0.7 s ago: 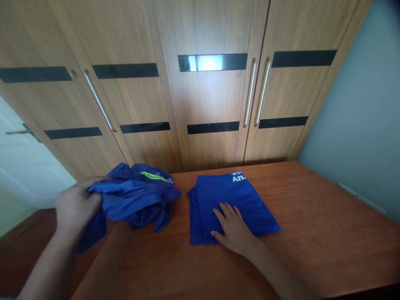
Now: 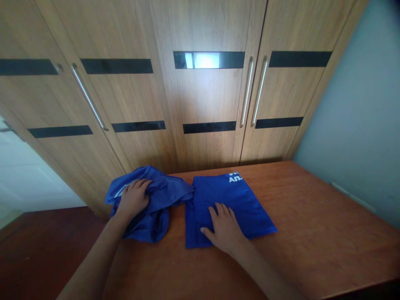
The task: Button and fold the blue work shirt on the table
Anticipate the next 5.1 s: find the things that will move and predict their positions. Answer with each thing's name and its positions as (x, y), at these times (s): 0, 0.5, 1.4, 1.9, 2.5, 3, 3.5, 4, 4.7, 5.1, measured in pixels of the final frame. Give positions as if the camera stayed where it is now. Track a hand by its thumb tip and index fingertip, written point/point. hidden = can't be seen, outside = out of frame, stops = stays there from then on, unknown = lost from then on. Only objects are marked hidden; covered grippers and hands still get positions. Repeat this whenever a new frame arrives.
blue work shirt with reflective stripe: (150, 203) (129, 202) stops
blue work shirt with reflective stripe: (226, 208) (229, 208) (240, 221) (220, 216) (212, 219) (215, 219) (214, 207) (214, 213) (215, 212) (210, 212)
left hand: (149, 191)/(152, 181) (182, 203)/(187, 191) (214, 211)/(208, 198) (196, 198)/(199, 187) (155, 195)/(156, 182) (163, 214)/(176, 206) (179, 165)/(177, 154) (185, 200)/(186, 194) (180, 195)/(182, 194) (169, 167)/(168, 168)
right hand: (202, 229)/(208, 207) (209, 211)/(209, 199) (246, 196)/(243, 194) (233, 200)/(227, 193) (278, 193)/(273, 193) (268, 214)/(261, 209) (245, 173)/(243, 159) (245, 192)/(244, 186) (259, 183)/(254, 174) (245, 193)/(239, 186)

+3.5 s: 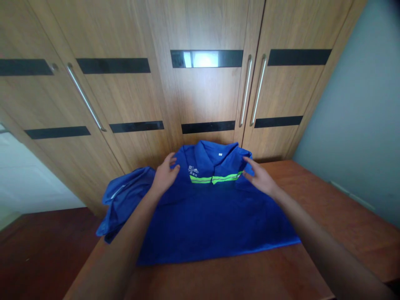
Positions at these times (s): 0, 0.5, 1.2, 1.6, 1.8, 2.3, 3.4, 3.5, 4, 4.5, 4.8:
blue work shirt with reflective stripe: (214, 208) (214, 214) (214, 213) (210, 213) (208, 213) (211, 213) (216, 230) stops
left hand: (178, 166)/(176, 155) (184, 202)/(185, 195) (179, 196)/(181, 195) (167, 168)/(167, 169) (140, 161)/(137, 155) (180, 208)/(186, 192) (189, 298)/(212, 270) (189, 290)/(211, 264) (195, 263)/(212, 240) (219, 273)/(224, 258) (215, 257)/(217, 260)
right hand: (245, 173)/(242, 159) (245, 192)/(244, 187) (258, 183)/(254, 174) (244, 194)/(238, 186) (241, 193)/(239, 187) (242, 202)/(237, 205) (221, 295)/(210, 271) (225, 289)/(212, 270) (226, 268)/(216, 266) (219, 244)/(221, 250) (218, 255)/(219, 263)

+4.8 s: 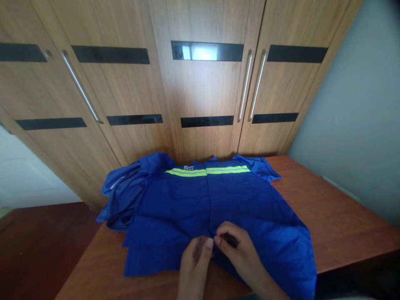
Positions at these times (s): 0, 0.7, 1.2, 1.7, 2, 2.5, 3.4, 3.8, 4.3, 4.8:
left hand: (213, 239)/(215, 243) (212, 239)/(207, 256) (212, 245)/(214, 259) (182, 240)/(180, 254) (177, 244)/(172, 259) (213, 224)/(218, 218) (211, 227)/(219, 222) (208, 228)/(221, 224) (188, 228)/(199, 219) (189, 225)/(201, 205)
right hand: (216, 237)/(217, 244) (219, 240)/(212, 235) (220, 232)/(219, 244) (256, 206)/(258, 214) (259, 209)/(251, 199) (224, 222)/(214, 216) (218, 216)/(212, 219) (220, 221)/(215, 220) (258, 189)/(254, 188) (236, 205)/(228, 199)

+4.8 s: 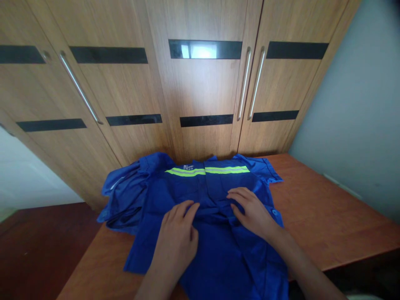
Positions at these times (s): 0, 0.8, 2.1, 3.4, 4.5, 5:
left hand: (188, 225)/(200, 205) (212, 208)/(220, 206) (196, 198)/(201, 184) (208, 194)/(214, 195) (188, 186)/(192, 194) (203, 192)/(211, 188)
right hand: (236, 205)/(227, 199) (225, 207)/(220, 208) (233, 190)/(221, 182) (218, 192)/(212, 191) (245, 188)/(241, 193) (218, 188)/(217, 184)

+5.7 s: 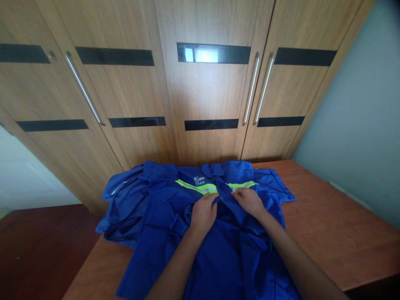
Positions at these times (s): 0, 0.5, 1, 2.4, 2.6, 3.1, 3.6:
left hand: (214, 203)/(221, 197) (214, 203)/(220, 195) (214, 200)/(223, 198) (194, 196)/(196, 202) (193, 194)/(198, 195) (216, 203)/(225, 192) (217, 199)/(217, 187)
right hand: (234, 190)/(236, 197) (224, 203)/(220, 200) (223, 198)/(220, 198) (237, 195)/(229, 191) (221, 197)/(216, 195) (223, 189)/(218, 187) (223, 191)/(217, 189)

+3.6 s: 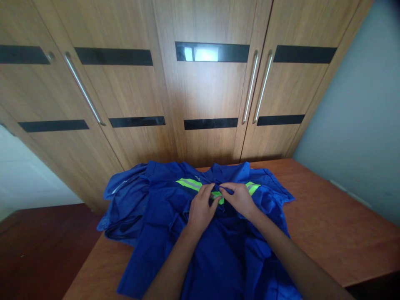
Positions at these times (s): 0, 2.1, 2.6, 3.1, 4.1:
blue work shirt with reflective stripe: (214, 228) (231, 230) (172, 167) (141, 194) (140, 204)
left hand: (216, 197)/(216, 186) (223, 240)/(207, 204) (151, 157)/(137, 146) (152, 187)/(146, 176) (205, 209)/(209, 206)
right hand: (222, 189)/(216, 188) (221, 204)/(211, 196) (232, 205)/(226, 186) (227, 213)/(224, 200) (226, 206)/(221, 205)

